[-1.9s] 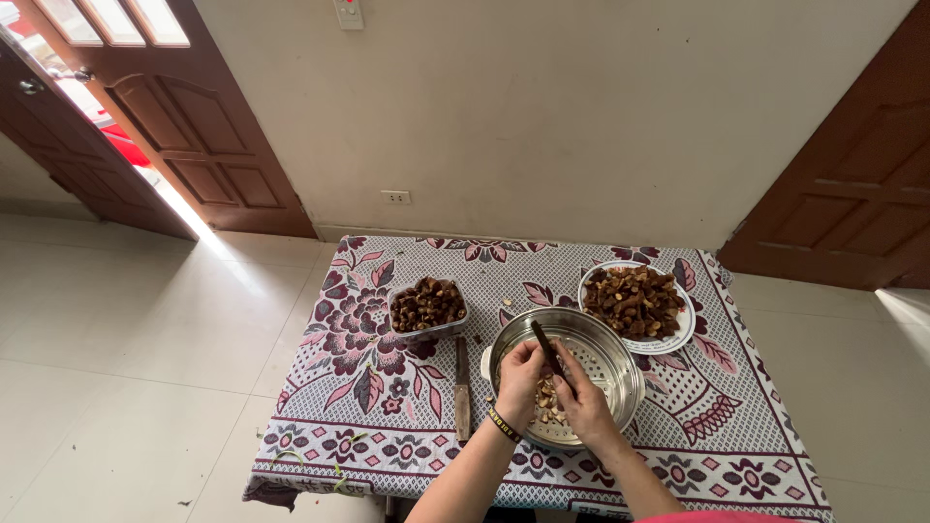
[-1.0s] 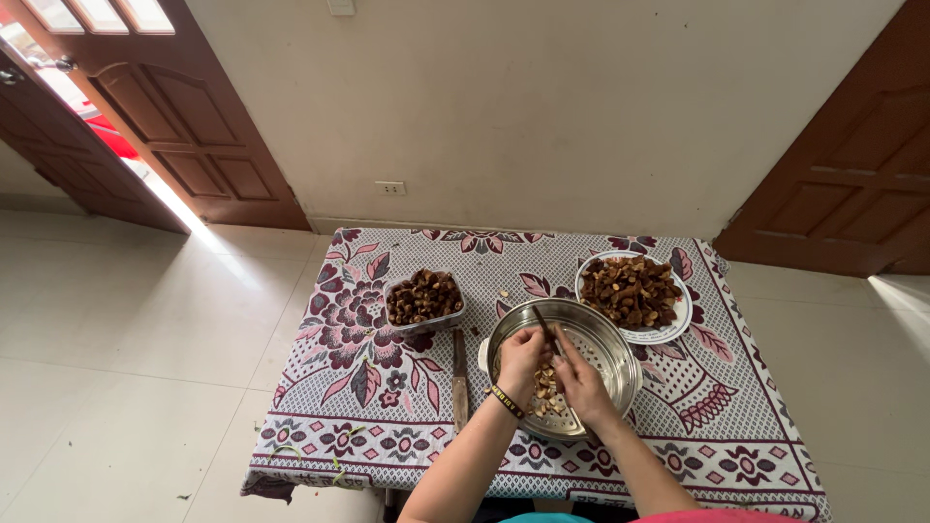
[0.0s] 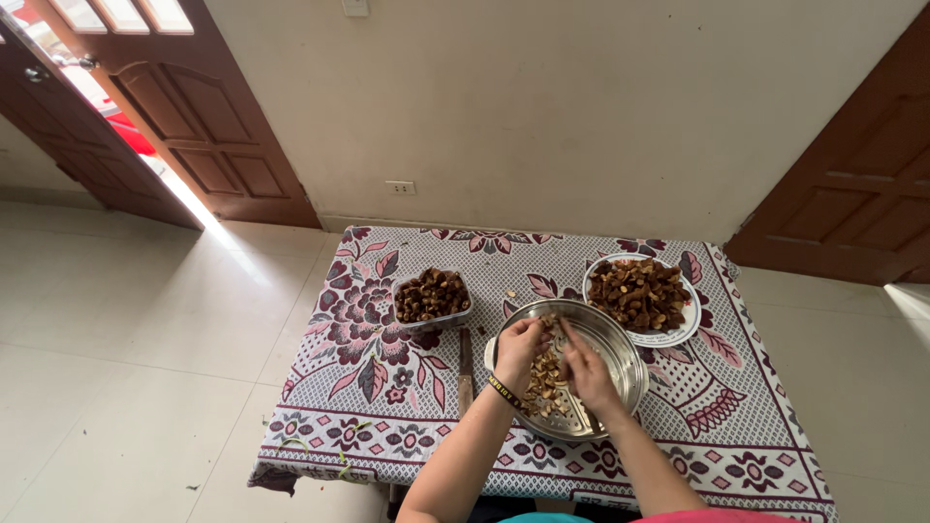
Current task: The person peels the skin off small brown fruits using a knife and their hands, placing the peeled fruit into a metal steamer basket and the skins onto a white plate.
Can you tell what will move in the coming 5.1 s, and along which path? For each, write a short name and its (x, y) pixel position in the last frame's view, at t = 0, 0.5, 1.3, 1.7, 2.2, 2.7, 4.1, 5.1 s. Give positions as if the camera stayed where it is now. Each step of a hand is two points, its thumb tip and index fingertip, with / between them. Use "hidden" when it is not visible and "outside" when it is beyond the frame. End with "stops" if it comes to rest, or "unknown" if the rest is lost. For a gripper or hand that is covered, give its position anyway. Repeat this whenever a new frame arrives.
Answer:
dark-bladed paring knife: (574, 353) (555, 338) (555, 343) (557, 340) (589, 349) (556, 342) (593, 342) (604, 346)
right hand: (567, 349)/(563, 322) (554, 335)/(549, 321) (553, 347)/(550, 315) (555, 335)/(550, 322) (587, 325)/(577, 311) (554, 351)/(552, 322) (595, 332)/(584, 317) (611, 337)/(593, 323)

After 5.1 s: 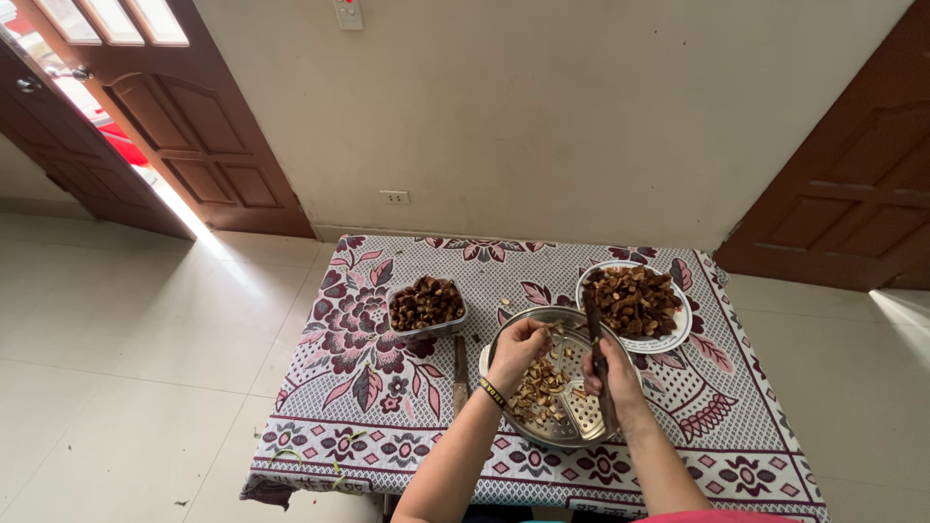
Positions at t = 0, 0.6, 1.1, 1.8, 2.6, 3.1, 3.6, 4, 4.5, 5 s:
dark-bladed paring knife: (597, 352) (586, 360) (587, 360) (583, 364) (580, 365) (567, 361) (579, 360) (562, 370) (551, 375) (543, 369)
metal steamer basket: (564, 376) (564, 376) (564, 376) (564, 376) (564, 376) (564, 376) (564, 376) (564, 376) (564, 376) (532, 368)
left hand: (544, 330)/(549, 333) (558, 327)/(558, 338) (563, 331)/(560, 329) (562, 332)/(561, 332) (562, 339)/(558, 335) (550, 332)/(554, 339) (532, 332)/(538, 341) (530, 344)/(536, 332) (528, 349)/(524, 344) (499, 321)/(501, 321)
right hand: (604, 342)/(586, 329) (593, 347)/(575, 333) (594, 344)/(571, 336) (587, 350)/(567, 334) (584, 350)/(569, 344) (575, 351)/(558, 337) (583, 343)/(566, 351) (566, 355)/(555, 338) (550, 359)/(541, 348) (542, 355)/(532, 357)

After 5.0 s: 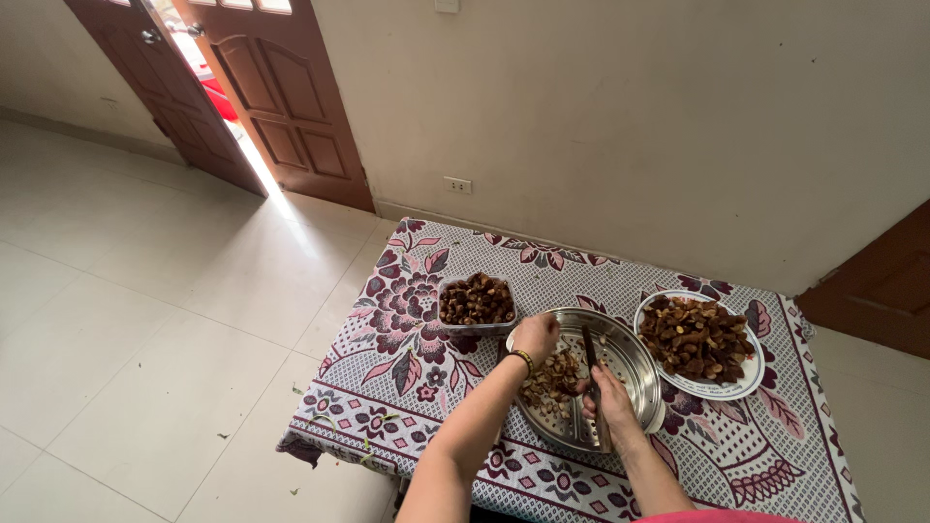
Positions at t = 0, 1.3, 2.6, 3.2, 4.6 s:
dark-bladed paring knife: (594, 384) (596, 380) (507, 387) (489, 382) (614, 396)
small brown fruit: hidden (580, 339) (490, 347) (466, 361) (595, 360)
left hand: (555, 326)/(557, 327) (571, 337)/(585, 331) (481, 351)/(487, 344) (458, 362)/(465, 360) (587, 360)/(591, 359)
right hand: (596, 369)/(585, 369) (600, 366)/(590, 339) (501, 358)/(491, 346) (487, 376)/(484, 354) (608, 384)/(614, 356)

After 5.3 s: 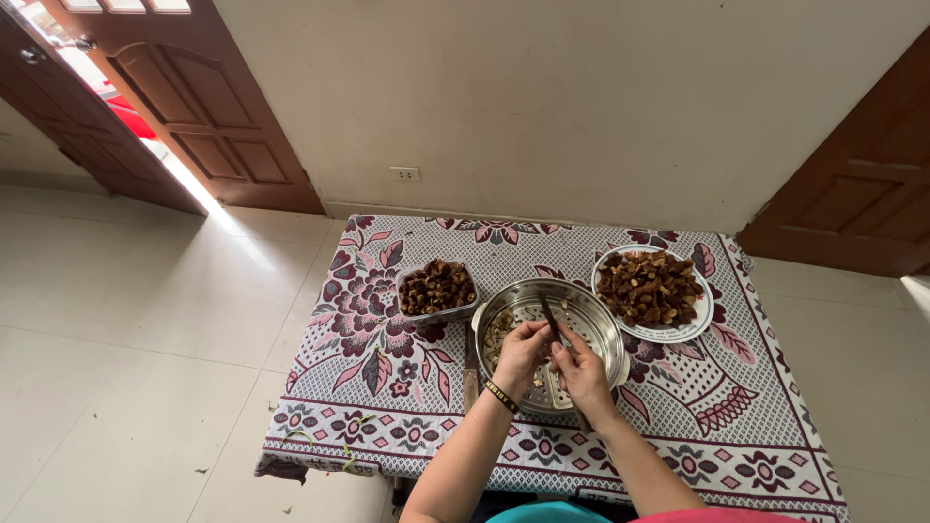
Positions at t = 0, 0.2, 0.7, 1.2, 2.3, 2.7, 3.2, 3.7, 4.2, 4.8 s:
dark-bladed paring knife: (559, 343) (582, 356) (556, 340) (560, 343) (569, 352) (575, 354) (556, 338) (571, 352) (565, 349) (556, 341)
right hand: (554, 347)/(555, 322) (577, 326)/(561, 329) (554, 351)/(554, 321) (556, 341)/(554, 324) (571, 333)/(551, 328) (576, 332)/(567, 317) (555, 347)/(555, 317) (576, 333)/(556, 340) (567, 344)/(562, 318) (557, 340)/(553, 317)

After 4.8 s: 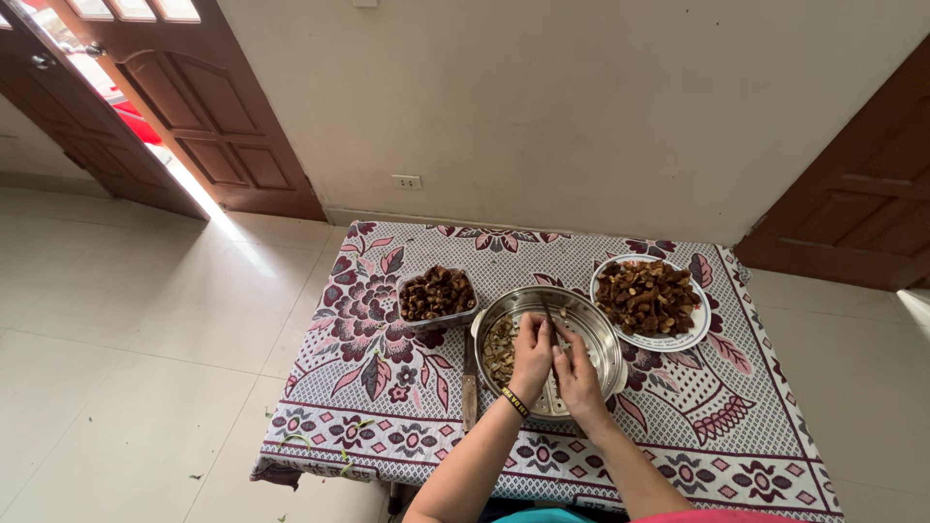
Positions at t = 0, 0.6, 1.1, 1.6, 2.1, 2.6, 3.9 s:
dark-bladed paring knife: (557, 347) (574, 355) (553, 347) (566, 356) (573, 356) (575, 358) (587, 355)
right hand: (557, 346)/(554, 324) (578, 335)/(564, 332) (555, 349)/(553, 322) (570, 339)/(556, 328) (578, 336)/(563, 344) (579, 344)/(570, 322) (590, 337)/(577, 325)

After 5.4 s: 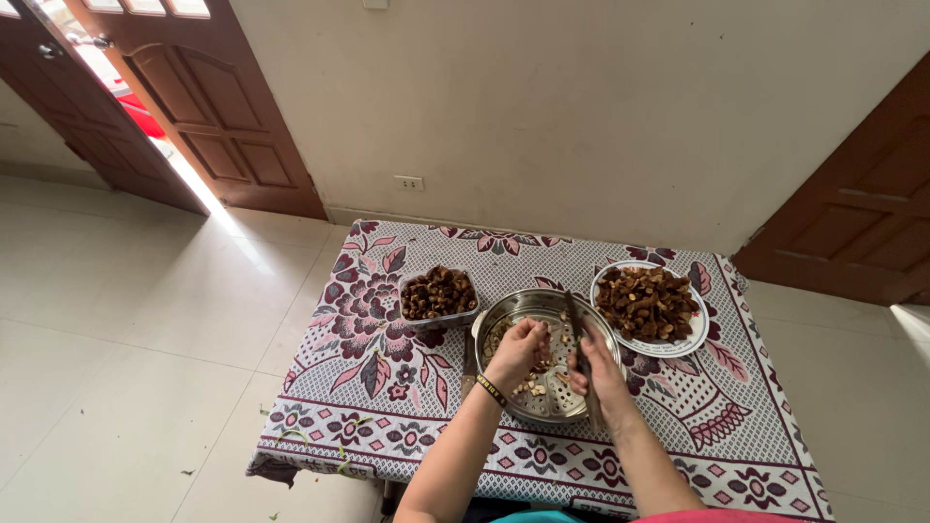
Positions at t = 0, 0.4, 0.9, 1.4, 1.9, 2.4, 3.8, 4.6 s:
dark-bladed paring knife: (584, 360) (566, 365) (564, 365) (569, 358) (572, 365) stops
right hand: (587, 342)/(583, 323) (568, 349)/(556, 328) (567, 348)/(554, 329) (571, 337)/(556, 330) (571, 346)/(562, 323) (565, 346)/(555, 323) (565, 349)/(556, 324) (563, 341)/(552, 332)

